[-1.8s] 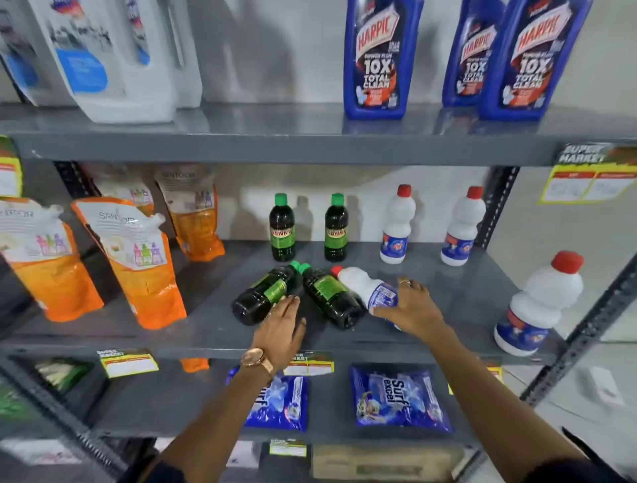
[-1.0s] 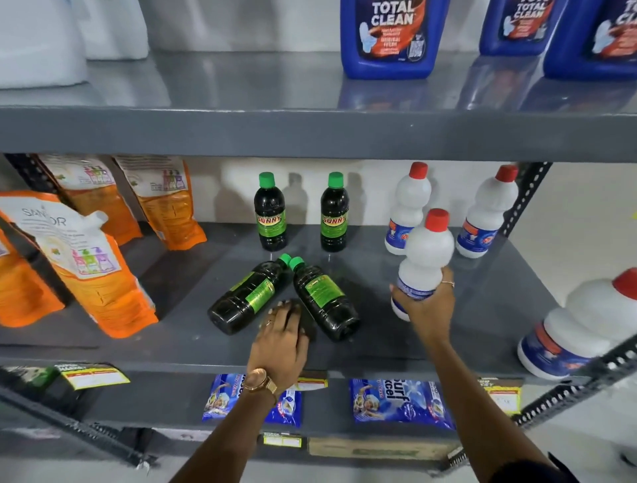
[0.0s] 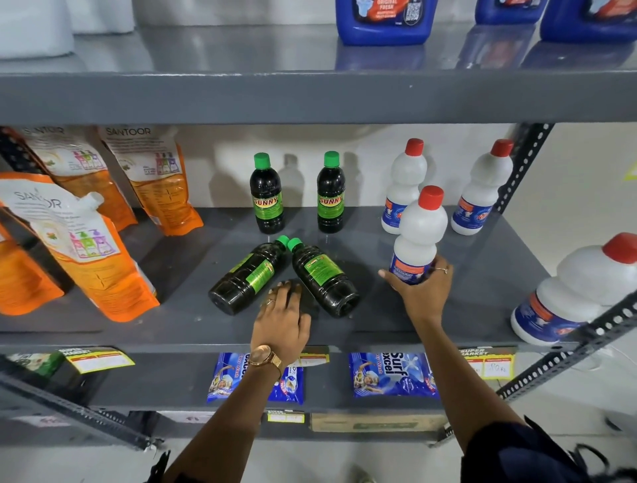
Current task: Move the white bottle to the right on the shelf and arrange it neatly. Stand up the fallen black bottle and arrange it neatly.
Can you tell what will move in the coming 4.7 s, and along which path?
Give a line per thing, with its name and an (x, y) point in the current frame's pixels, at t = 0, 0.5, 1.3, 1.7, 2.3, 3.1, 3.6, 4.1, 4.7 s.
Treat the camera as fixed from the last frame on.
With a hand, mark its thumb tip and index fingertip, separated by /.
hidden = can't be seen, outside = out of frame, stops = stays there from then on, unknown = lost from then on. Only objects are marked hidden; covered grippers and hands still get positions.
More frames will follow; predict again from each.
white bottle with red cap: (417, 239) (419, 243) (449, 275) (455, 288) (456, 293) stops
black bottle with green cap: (323, 276) (323, 276) (323, 276) (323, 276) (323, 276) (321, 247) (338, 248) (337, 248) (339, 252)
left hand: (304, 312)/(297, 293) (305, 312)/(297, 293) (304, 315)/(297, 295) (305, 313)/(297, 294) (292, 317)/(293, 293) (209, 300)/(213, 274) (206, 302)/(204, 270) (216, 314)/(205, 272) (215, 314)/(206, 271)
right hand: (386, 270)/(424, 252) (387, 277)/(427, 256) (413, 315)/(448, 297) (416, 330)/(449, 308) (428, 353)/(462, 342) (303, 272)/(332, 257) (313, 275)/(344, 252) (312, 273)/(338, 256) (314, 285)/(340, 265)

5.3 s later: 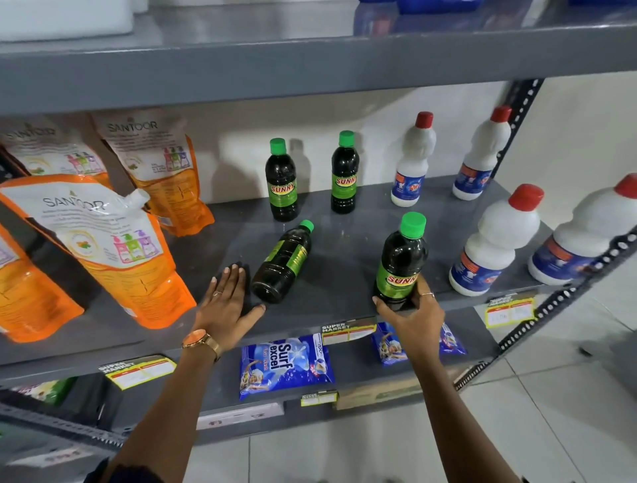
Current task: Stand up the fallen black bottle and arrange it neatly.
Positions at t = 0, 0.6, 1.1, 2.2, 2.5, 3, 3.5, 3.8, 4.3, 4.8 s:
black bottle with green cap: (283, 263) (283, 263) (291, 261) (301, 234) (298, 233) (296, 234) (287, 274) (295, 275) (289, 277) (286, 277)
left hand: (261, 305)/(239, 267) (264, 310)/(243, 266) (263, 305)/(240, 266) (263, 303)/(238, 266) (263, 304)/(239, 266) (263, 304)/(239, 267) (244, 312)/(237, 271) (304, 336)/(272, 278) (307, 325)/(281, 289) (311, 326)/(284, 294)
right hand: (374, 300)/(401, 272) (306, 316)/(315, 313) (272, 249)/(292, 266) (285, 271)/(302, 245) (269, 272)/(300, 247) (281, 275)/(297, 250) (276, 323)/(295, 291) (333, 331)/(362, 301) (373, 307)/(401, 279) (372, 310)/(391, 283)

